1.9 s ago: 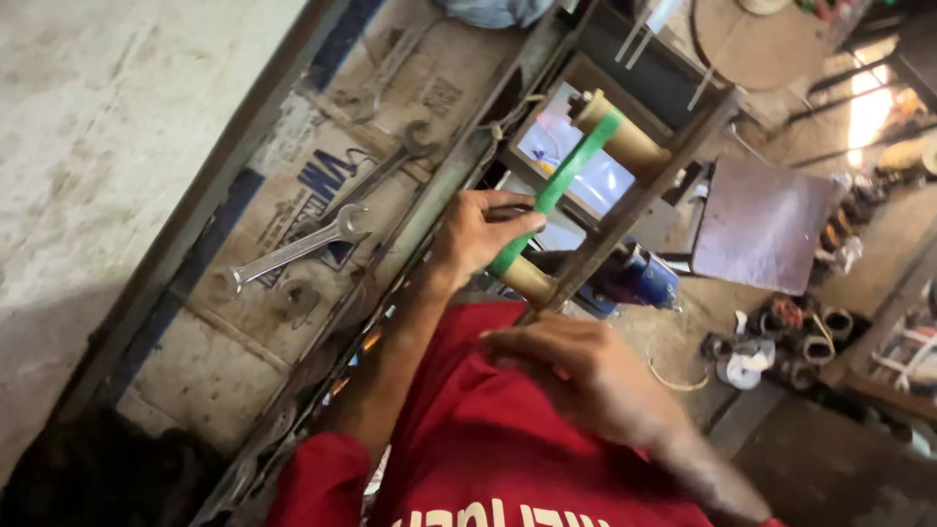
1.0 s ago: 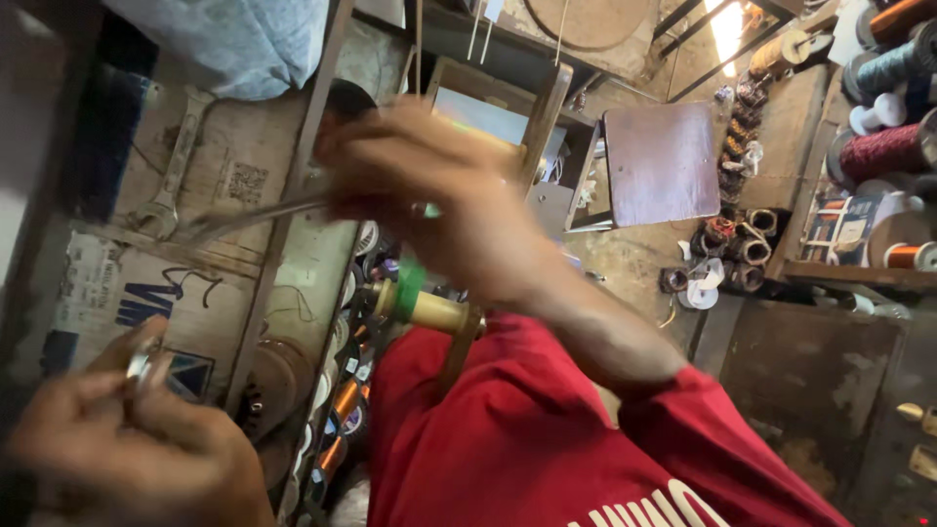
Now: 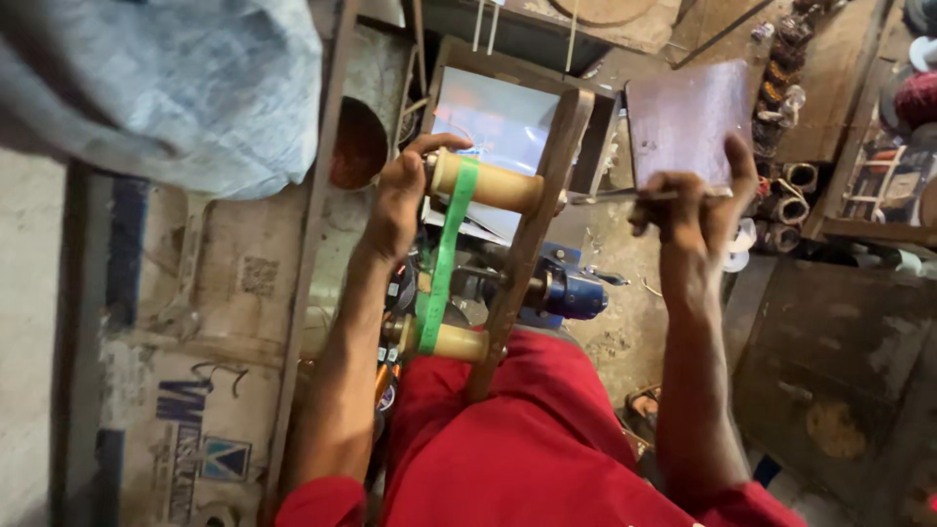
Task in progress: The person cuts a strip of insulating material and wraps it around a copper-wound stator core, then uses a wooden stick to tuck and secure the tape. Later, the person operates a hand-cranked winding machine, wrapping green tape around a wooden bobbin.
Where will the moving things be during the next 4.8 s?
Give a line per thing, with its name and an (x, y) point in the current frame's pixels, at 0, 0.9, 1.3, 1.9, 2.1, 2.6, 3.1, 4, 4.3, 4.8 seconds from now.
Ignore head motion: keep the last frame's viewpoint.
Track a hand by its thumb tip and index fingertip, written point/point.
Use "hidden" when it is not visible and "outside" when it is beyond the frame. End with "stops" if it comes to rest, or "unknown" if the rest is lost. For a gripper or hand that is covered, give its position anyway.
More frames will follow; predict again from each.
dark steel open-end wrench: (644, 195) (575, 149) (602, 134) (559, 259) (565, 260) (578, 253) (563, 256) (601, 128) hidden hidden
wooden winding arm with two bobbins: (527, 246) (529, 242) (526, 245) (529, 239) (532, 242) (527, 247) (526, 246) (526, 246) (520, 257) (504, 253)
left hand: (412, 156)/(456, 149) (447, 135)/(454, 158) (444, 132)/(448, 158) (444, 127)/(448, 152) (449, 121)/(448, 147) (448, 120)/(448, 148) (449, 120)/(449, 152) (450, 117)/(449, 140) (454, 118)/(452, 138) (445, 129)/(444, 150)
right hand: (695, 178)/(732, 142) (587, 101)/(571, 120) (572, 115)/(606, 102) (535, 309)/(540, 293) (542, 303)/(545, 289) (564, 291)/(559, 273) (549, 301)/(544, 282) (614, 105)/(625, 78) (568, 130)/(554, 110) (548, 183)/(523, 207)

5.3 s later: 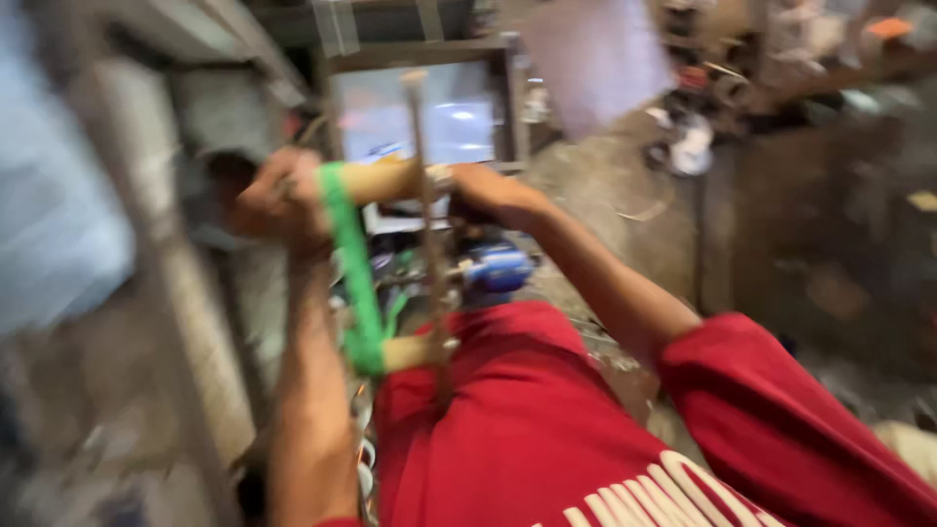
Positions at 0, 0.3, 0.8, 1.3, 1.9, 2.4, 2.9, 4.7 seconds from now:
shiny silver open-end wrench: (251, 251) (232, 288) (320, 333) (332, 346) (316, 364) (315, 357) stops
dark steel open-end wrench: hidden (532, 150) (549, 337) hidden hidden hidden hidden hidden
green measuring tape: (354, 268) (354, 268) (359, 273) (373, 255) (369, 283) (371, 279) (370, 241) (349, 259)
left hand: (303, 168)/(292, 155) (267, 253)/(279, 254) (362, 328)/(355, 299) (363, 321)/(365, 307) (355, 340)/(364, 327) (366, 342)/(358, 320) (368, 339)/(359, 322) (363, 329)/(351, 308)
right hand: (433, 171)/(428, 199) (537, 142)/(530, 121) (525, 319)/(515, 290) (429, 373)/(427, 345) (395, 422)/(394, 421) (395, 431)/(398, 431) (454, 385)/(433, 354) unknown

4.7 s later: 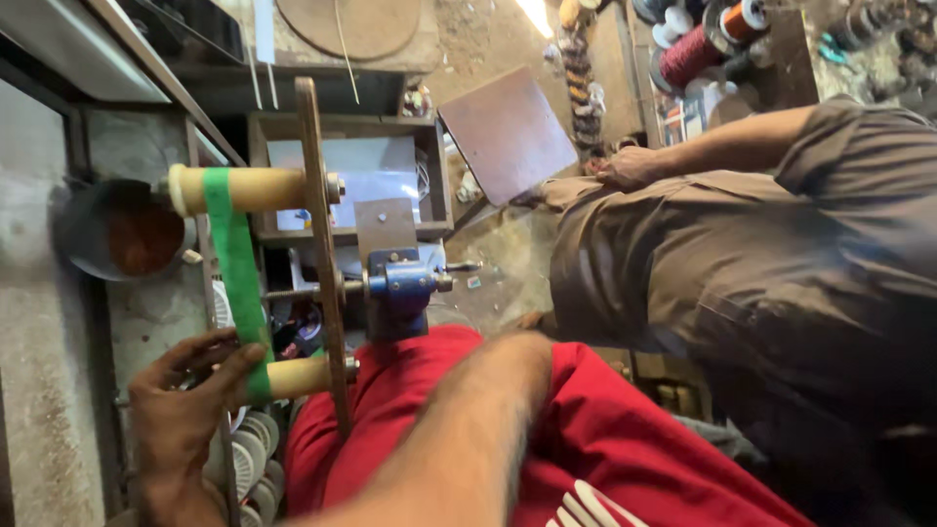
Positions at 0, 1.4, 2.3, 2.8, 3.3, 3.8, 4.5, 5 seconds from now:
shiny silver open-end wrench: (190, 381) (216, 213) (216, 206) (220, 215) (218, 213) (217, 215) (221, 219) (225, 225)
dark steel open-end wrench: hidden (383, 123) (346, 129) (345, 235) (353, 244) (355, 244) (355, 204) (348, 108)
wooden winding arm with two bobbins: (325, 263) (309, 236) (305, 236) (305, 231) (310, 235) stops
left hand: (245, 352)/(235, 332) (169, 146)/(191, 169) (160, 141)/(184, 174) (163, 140)/(189, 177) (169, 145)/(194, 181) (171, 152)/(195, 181) (166, 155)/(193, 178) (179, 158)/(197, 177)

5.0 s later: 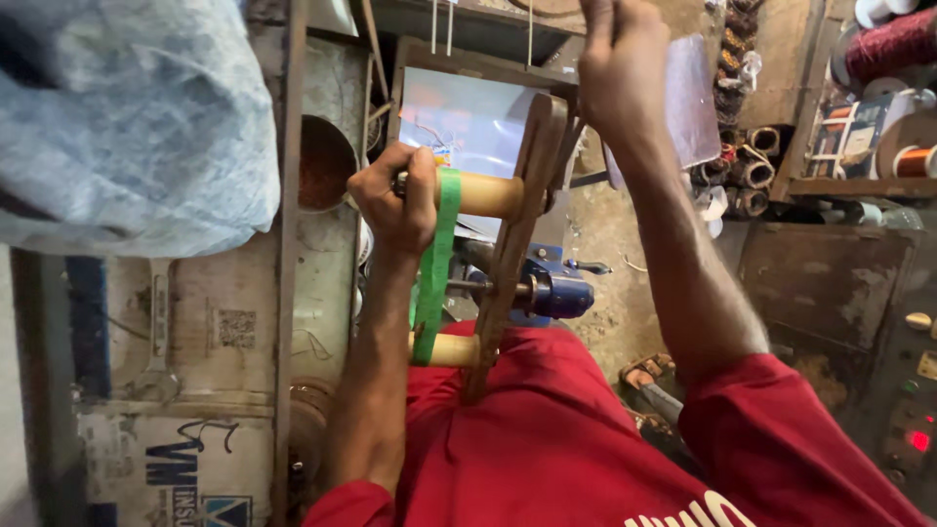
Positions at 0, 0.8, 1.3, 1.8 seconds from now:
shiny silver open-end wrench: (400, 184) (381, 225) (132, 353) (117, 352)
dark steel open-end wrench: (580, 124) (654, 186) (663, 280) hidden
left hand: (420, 151)/(423, 166) (402, 227)/(375, 217) (295, 415)/(242, 431) (432, 334)/(420, 315)
right hand: outside/(586, 7) (667, 142)/(648, 144) (663, 246)/(646, 260) (499, 352)/(498, 338)

